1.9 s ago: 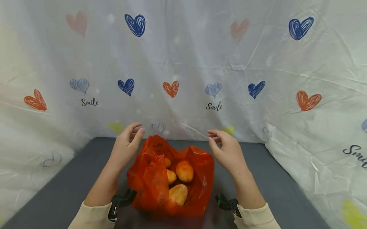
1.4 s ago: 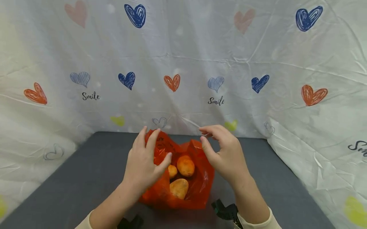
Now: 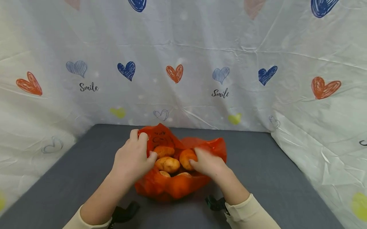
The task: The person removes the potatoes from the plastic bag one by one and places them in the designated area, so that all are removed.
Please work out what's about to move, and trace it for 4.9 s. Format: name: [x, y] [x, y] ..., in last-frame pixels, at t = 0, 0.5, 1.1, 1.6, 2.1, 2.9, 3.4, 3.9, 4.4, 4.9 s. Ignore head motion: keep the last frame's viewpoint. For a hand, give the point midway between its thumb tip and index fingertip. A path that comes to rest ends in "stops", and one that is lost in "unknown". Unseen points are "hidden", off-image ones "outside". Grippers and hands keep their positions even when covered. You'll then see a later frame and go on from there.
smooth yellow potato: [188, 159] [188, 158] [188, 154] [188, 150] [196, 143] [223, 127] [234, 126] [235, 140] [232, 151] [231, 153]
right hand: [189, 157] [188, 161] [191, 160] [189, 151] [198, 144] [229, 120] [241, 124] [238, 140] [231, 149] [231, 152]

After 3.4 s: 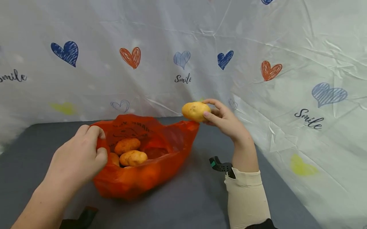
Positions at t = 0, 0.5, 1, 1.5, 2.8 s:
smooth yellow potato: [196, 111] [199, 124] [197, 136] [197, 138] [197, 140]
right hand: [203, 108] [201, 124] [196, 134] [196, 136] [192, 109]

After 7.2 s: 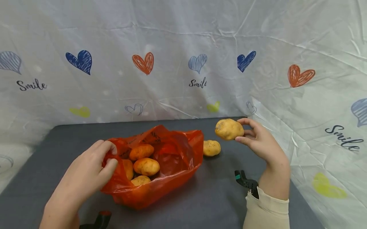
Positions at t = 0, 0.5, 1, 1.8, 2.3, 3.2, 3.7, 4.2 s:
lumpy yellow potato: [229, 129] [230, 136] [231, 143] [228, 148] [226, 150] stops
right hand: [235, 131] [236, 136] [237, 143] [236, 146] [232, 138] [209, 138] [189, 142] [170, 152]

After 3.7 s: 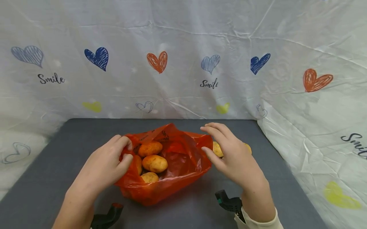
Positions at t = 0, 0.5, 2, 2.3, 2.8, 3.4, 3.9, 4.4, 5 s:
oval speckled potato: [155, 163] [155, 163] [154, 163] [154, 164] [160, 164] [163, 161] [171, 152] [179, 144] [199, 135]
right hand: [201, 141] [182, 150] [159, 164] [159, 165] [163, 164] [168, 162] [178, 154] [189, 148] [210, 140]

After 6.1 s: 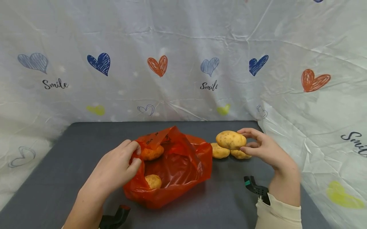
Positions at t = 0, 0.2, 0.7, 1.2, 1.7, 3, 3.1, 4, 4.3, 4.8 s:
oval speckled potato: [231, 140] [226, 150] [221, 165] stops
right hand: [238, 141] [234, 150] [226, 163] [221, 164] [222, 162] [225, 142] [223, 140] [161, 170] [153, 185] [151, 190]

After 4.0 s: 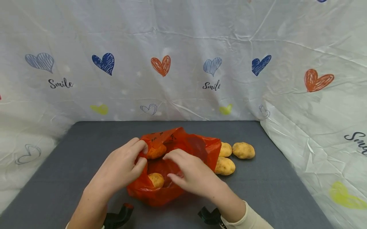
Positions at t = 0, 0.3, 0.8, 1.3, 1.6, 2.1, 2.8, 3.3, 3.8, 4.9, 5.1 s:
plump yellow potato: [155, 181] [155, 181] [154, 183] [156, 183] [164, 172] [178, 169] [207, 146] [230, 139] [245, 143] [247, 166] [247, 166]
right hand: [164, 168] [156, 183] [154, 188] [159, 181] [166, 171] [184, 168] [213, 146] [238, 141] [250, 144] [253, 166] [253, 166]

